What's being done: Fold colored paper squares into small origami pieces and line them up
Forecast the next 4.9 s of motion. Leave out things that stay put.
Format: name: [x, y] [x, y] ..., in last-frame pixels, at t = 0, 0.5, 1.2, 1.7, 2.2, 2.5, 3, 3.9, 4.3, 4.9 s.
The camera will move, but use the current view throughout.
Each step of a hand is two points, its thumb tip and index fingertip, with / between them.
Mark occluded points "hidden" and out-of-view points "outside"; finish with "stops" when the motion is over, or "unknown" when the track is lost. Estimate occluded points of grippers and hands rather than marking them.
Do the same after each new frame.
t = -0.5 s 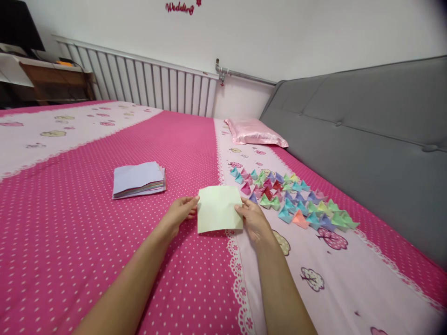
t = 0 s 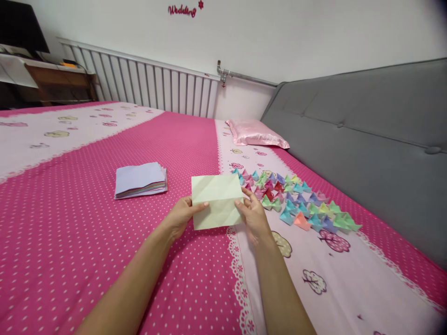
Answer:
light green paper square: [217, 200] [216, 204] [220, 204] [217, 203] [215, 208] [215, 209] [219, 196] [215, 206] [215, 204] [224, 193]
left hand: [210, 204]/[212, 200] [213, 209]/[212, 203] [211, 208]/[210, 195] [210, 205]/[209, 201] [207, 202]/[208, 201] [211, 206]/[212, 205] [206, 199]/[202, 198] [199, 192]/[196, 195] [195, 188]/[197, 192] [198, 192]/[204, 201]
right hand: [236, 199]/[242, 186] [230, 207]/[231, 192] [228, 210]/[229, 198] [229, 206]/[229, 202] [223, 207]/[222, 200] [221, 205]/[218, 204] [236, 198]/[235, 198] [235, 200]/[236, 196] [232, 205]/[232, 199] [238, 200]/[241, 193]

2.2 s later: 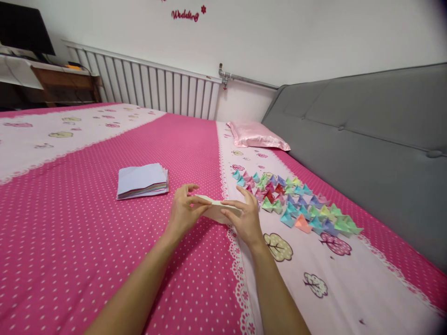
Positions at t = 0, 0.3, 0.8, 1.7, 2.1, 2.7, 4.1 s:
light green paper square: [217, 209] [217, 210] [221, 198] [217, 207] [218, 205] [226, 195] [202, 193]
left hand: [209, 204]/[210, 202] [213, 207]/[214, 206] [207, 200]/[204, 199] [201, 193]/[198, 196] [198, 189]/[199, 194] [200, 193]/[205, 202] [201, 194]/[208, 187]
right hand: [224, 209]/[223, 201] [223, 207]/[219, 205] [238, 200]/[237, 200] [237, 202]/[237, 198] [233, 206]/[234, 200] [239, 202]/[243, 194] [221, 210]/[212, 208]

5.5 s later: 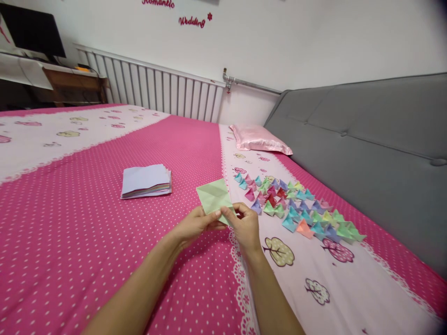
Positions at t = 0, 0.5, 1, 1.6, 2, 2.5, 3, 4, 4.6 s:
light green paper square: [216, 199] [222, 199] [218, 196] [213, 193] [213, 194] [229, 223] [231, 209] [221, 205] [221, 199]
left hand: [224, 213]/[230, 210] [218, 202]/[225, 214] [214, 199]/[218, 211] [210, 196]/[216, 204] [208, 194]/[213, 199] [226, 218]/[223, 221] [224, 215]/[223, 213] [212, 206]/[218, 198] [218, 209]/[222, 197]
right hand: [225, 207]/[225, 211] [233, 202]/[231, 215] [219, 216]/[224, 203] [223, 217]/[225, 204] [218, 224]/[219, 205] [237, 202]/[236, 202] [241, 200]/[240, 207] [229, 217]/[226, 208] [226, 214]/[223, 210]

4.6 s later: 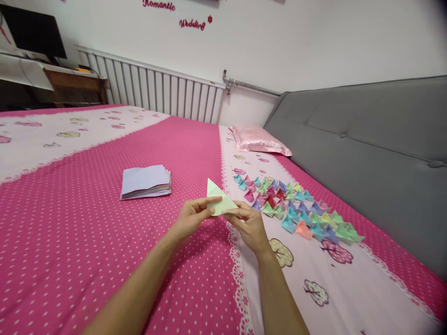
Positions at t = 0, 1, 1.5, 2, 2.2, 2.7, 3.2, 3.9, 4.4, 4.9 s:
light green paper square: [220, 200] [224, 201] [223, 203] [222, 198] [224, 199] [223, 203] [226, 205] [225, 219] [228, 231] [228, 226]
left hand: [217, 209]/[221, 198] [222, 210]/[214, 185] [226, 219]/[224, 222] [226, 214]/[222, 220] [226, 216]/[222, 222] [229, 220]/[225, 226] [224, 221]/[222, 226] [221, 222]/[226, 226] unknown
right hand: [225, 215]/[222, 211] [229, 210]/[234, 203] [234, 205]/[236, 204] [225, 209]/[224, 214] [228, 208]/[229, 215] [245, 202]/[245, 207] [266, 197]/[262, 199] [237, 218]/[234, 208] [227, 225]/[225, 212] [226, 227]/[222, 213]

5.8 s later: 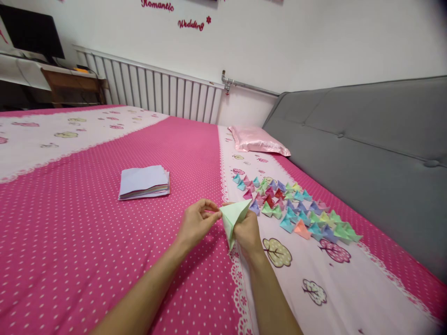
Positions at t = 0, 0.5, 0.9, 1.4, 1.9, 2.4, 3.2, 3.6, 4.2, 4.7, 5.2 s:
light green paper square: [233, 219] [232, 216] [224, 221] [223, 217] [222, 216] [220, 216] [227, 227] [227, 228] [227, 230] [222, 216] [224, 219]
left hand: [224, 213]/[218, 210] [232, 224]/[234, 203] [220, 218]/[227, 200] [216, 215]/[223, 197] [222, 210]/[220, 192] [223, 209]/[219, 191] [225, 218]/[220, 232] [227, 216]/[224, 227] [230, 224]/[222, 236] [221, 208]/[224, 217] [223, 209]/[227, 219]
right hand: [222, 217]/[223, 204] [232, 215]/[228, 204] [229, 215]/[220, 202] [236, 214]/[223, 200] [233, 223]/[221, 204] [224, 216]/[222, 209] [229, 212]/[229, 215] [231, 208]/[230, 215] [229, 209]/[227, 215] [230, 208]/[228, 211] [227, 210]/[226, 210]

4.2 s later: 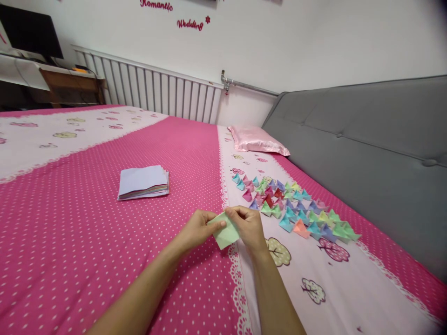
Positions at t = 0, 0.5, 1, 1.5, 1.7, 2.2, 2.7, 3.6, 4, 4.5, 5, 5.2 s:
light green paper square: [226, 230] [221, 216] [222, 219] [224, 219] [226, 220] [216, 217] [208, 216] [220, 211] [224, 211] [211, 214] [206, 213] [205, 210]
left hand: [229, 224]/[221, 235] [219, 208]/[223, 217] [222, 209]/[226, 219] [225, 214]/[227, 216] [224, 211]/[226, 212] [216, 206]/[222, 196] [199, 203]/[223, 196] [206, 204]/[219, 196] [213, 208]/[211, 192] [210, 209]/[209, 192] [200, 205]/[219, 195] [193, 200]/[214, 192]
right hand: [228, 209]/[226, 215] [229, 208]/[227, 211] [226, 210]/[225, 209] [230, 208]/[229, 209] [230, 207]/[229, 206] [220, 211]/[223, 193] [201, 222]/[213, 194] [214, 213]/[223, 195] [236, 204]/[230, 193] [225, 210]/[236, 192] [204, 224]/[211, 196] [194, 231]/[200, 199]

